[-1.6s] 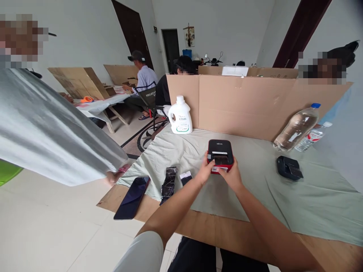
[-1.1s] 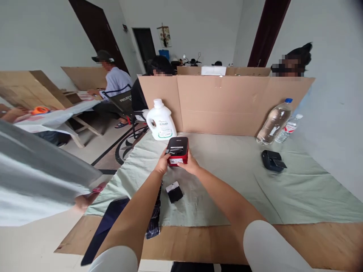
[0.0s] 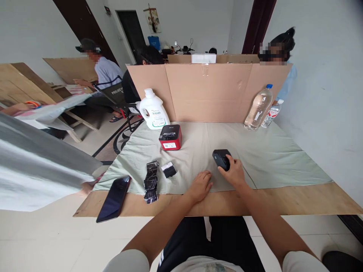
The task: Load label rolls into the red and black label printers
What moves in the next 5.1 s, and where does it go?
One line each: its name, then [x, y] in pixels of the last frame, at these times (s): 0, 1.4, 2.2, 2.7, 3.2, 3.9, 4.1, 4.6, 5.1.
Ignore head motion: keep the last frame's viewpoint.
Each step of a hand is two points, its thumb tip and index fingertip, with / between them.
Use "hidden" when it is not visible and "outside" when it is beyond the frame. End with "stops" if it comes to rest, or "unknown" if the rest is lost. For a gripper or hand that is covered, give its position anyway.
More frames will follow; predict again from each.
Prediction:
small black label printer: [222, 159] [212, 165] [212, 165] [214, 165] [214, 163] [211, 167] stops
left hand: [211, 183]/[213, 176] [207, 161]/[204, 161] [204, 161]/[206, 159] [211, 159]/[213, 156] [213, 158]/[213, 158] [213, 163]/[213, 157] stops
right hand: [221, 166]/[228, 154] [214, 172]/[216, 164] [214, 171]/[217, 160] [217, 170]/[219, 162] [219, 170]/[219, 164] [223, 168]/[220, 165] [222, 169]/[220, 165] [220, 170]/[219, 163] [213, 173]/[217, 162]

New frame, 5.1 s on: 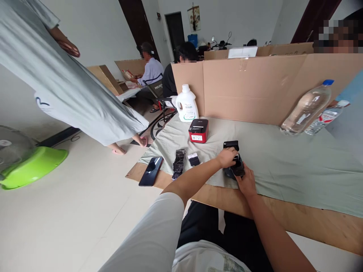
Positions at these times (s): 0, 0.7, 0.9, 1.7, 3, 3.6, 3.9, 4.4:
small black label printer: [233, 163] [233, 164] [233, 164] [236, 164] [241, 161] stops
white label roll with short black strip: [194, 159] [194, 159] [194, 159] [209, 162] [236, 159] stops
label roll with long black strip: [238, 164] [200, 170] [185, 183] stops
left hand: [235, 162]/[237, 155] [200, 167]/[205, 164] [187, 175]/[192, 168] [208, 162]/[208, 159] [235, 161]/[234, 156] [235, 162]/[234, 159] [232, 161]/[233, 160] [231, 150]/[233, 150]

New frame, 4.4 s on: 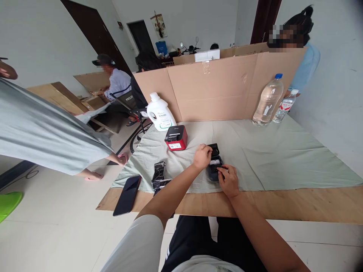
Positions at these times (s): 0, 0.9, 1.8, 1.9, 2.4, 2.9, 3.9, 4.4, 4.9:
red and black label printer: [176, 138] [176, 138] [176, 138] [176, 138] [176, 138] [176, 138] [188, 135] [223, 158] [222, 158]
small black label printer: [215, 165] [216, 166] [216, 167] [216, 166] [231, 146] [259, 134] [263, 137] stops
left hand: [210, 153]/[212, 151] [214, 168]/[214, 159] [214, 171]/[214, 161] [207, 168]/[206, 159] [219, 180]/[219, 169] [222, 185]/[223, 172] [179, 135]/[181, 132] [212, 160]/[210, 154] [212, 159]/[208, 152]
right hand: [221, 171]/[217, 168] [220, 171]/[221, 163] [220, 171]/[221, 164] [217, 172]/[222, 162] [229, 153]/[239, 142] [255, 139]/[269, 132] unknown

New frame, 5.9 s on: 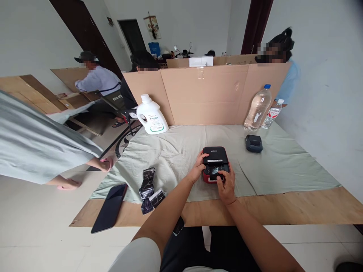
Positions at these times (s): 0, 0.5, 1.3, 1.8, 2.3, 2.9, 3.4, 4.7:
label roll with crinkled black strip: [148, 180] [148, 180] [148, 180] [148, 180] [140, 181] [168, 177] [213, 172] [215, 167]
label roll with crinkled black strip: hidden [215, 162] [218, 167] [162, 186] [139, 193] stops
left hand: [205, 169]/[209, 155] [208, 154]/[204, 143] [217, 164]/[219, 159] [166, 174]/[172, 171] [145, 177]/[144, 173] [170, 167]/[172, 163] [217, 164]/[218, 159] [213, 146]/[213, 139]
right hand: [219, 177]/[219, 173] [221, 178]/[222, 170] [226, 176]/[228, 167] [226, 176]/[229, 166] [226, 176]/[229, 166] [225, 175]/[228, 166] [219, 179]/[219, 171] [222, 178]/[219, 175]

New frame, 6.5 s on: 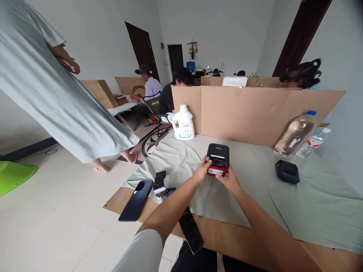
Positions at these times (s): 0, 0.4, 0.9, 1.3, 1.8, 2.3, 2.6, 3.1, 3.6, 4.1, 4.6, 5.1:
red and black label printer: [218, 159] [195, 151] stops
small black label printer: [288, 172] [288, 172] [285, 166] [292, 185] [246, 192] [236, 193] stops
left hand: [211, 159]/[211, 154] [189, 150]/[190, 150] [229, 191]/[230, 180] [247, 231]/[251, 216] [236, 207]/[239, 198] [226, 191]/[227, 184] [227, 187]/[230, 174] [227, 190]/[234, 176] [228, 189]/[232, 173] [228, 188]/[232, 173] [231, 173]/[230, 174] [237, 187]/[237, 185]

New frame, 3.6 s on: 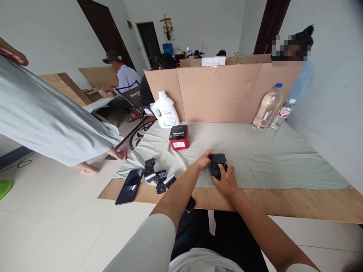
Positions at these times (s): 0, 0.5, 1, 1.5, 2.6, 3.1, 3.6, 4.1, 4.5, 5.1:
small black label printer: [218, 165] [218, 165] [218, 164] [219, 163] [219, 163] [218, 163] [218, 163] [218, 163] [218, 162] [221, 156]
white label roll with short black strip: hidden hidden hidden [221, 158] [222, 159] [222, 157] [196, 162] [171, 167] [171, 167] hidden
label roll with long black strip: [179, 193] [179, 193] [179, 193] [179, 193] [179, 193] [179, 193] [179, 193] [182, 200] [205, 179] [224, 165]
left hand: [211, 163]/[215, 150] [211, 163]/[214, 150] [212, 150]/[213, 151] [218, 160]/[219, 159] [219, 161]/[220, 157] [221, 160]/[222, 155] unknown
right hand: [214, 176]/[218, 165] [214, 174]/[218, 162] [214, 176]/[221, 163] [214, 175]/[225, 161] [215, 174]/[225, 162] [215, 174]/[225, 162] [215, 174]/[226, 161] [215, 175]/[225, 161] [215, 174]/[224, 162] [217, 176]/[220, 166]

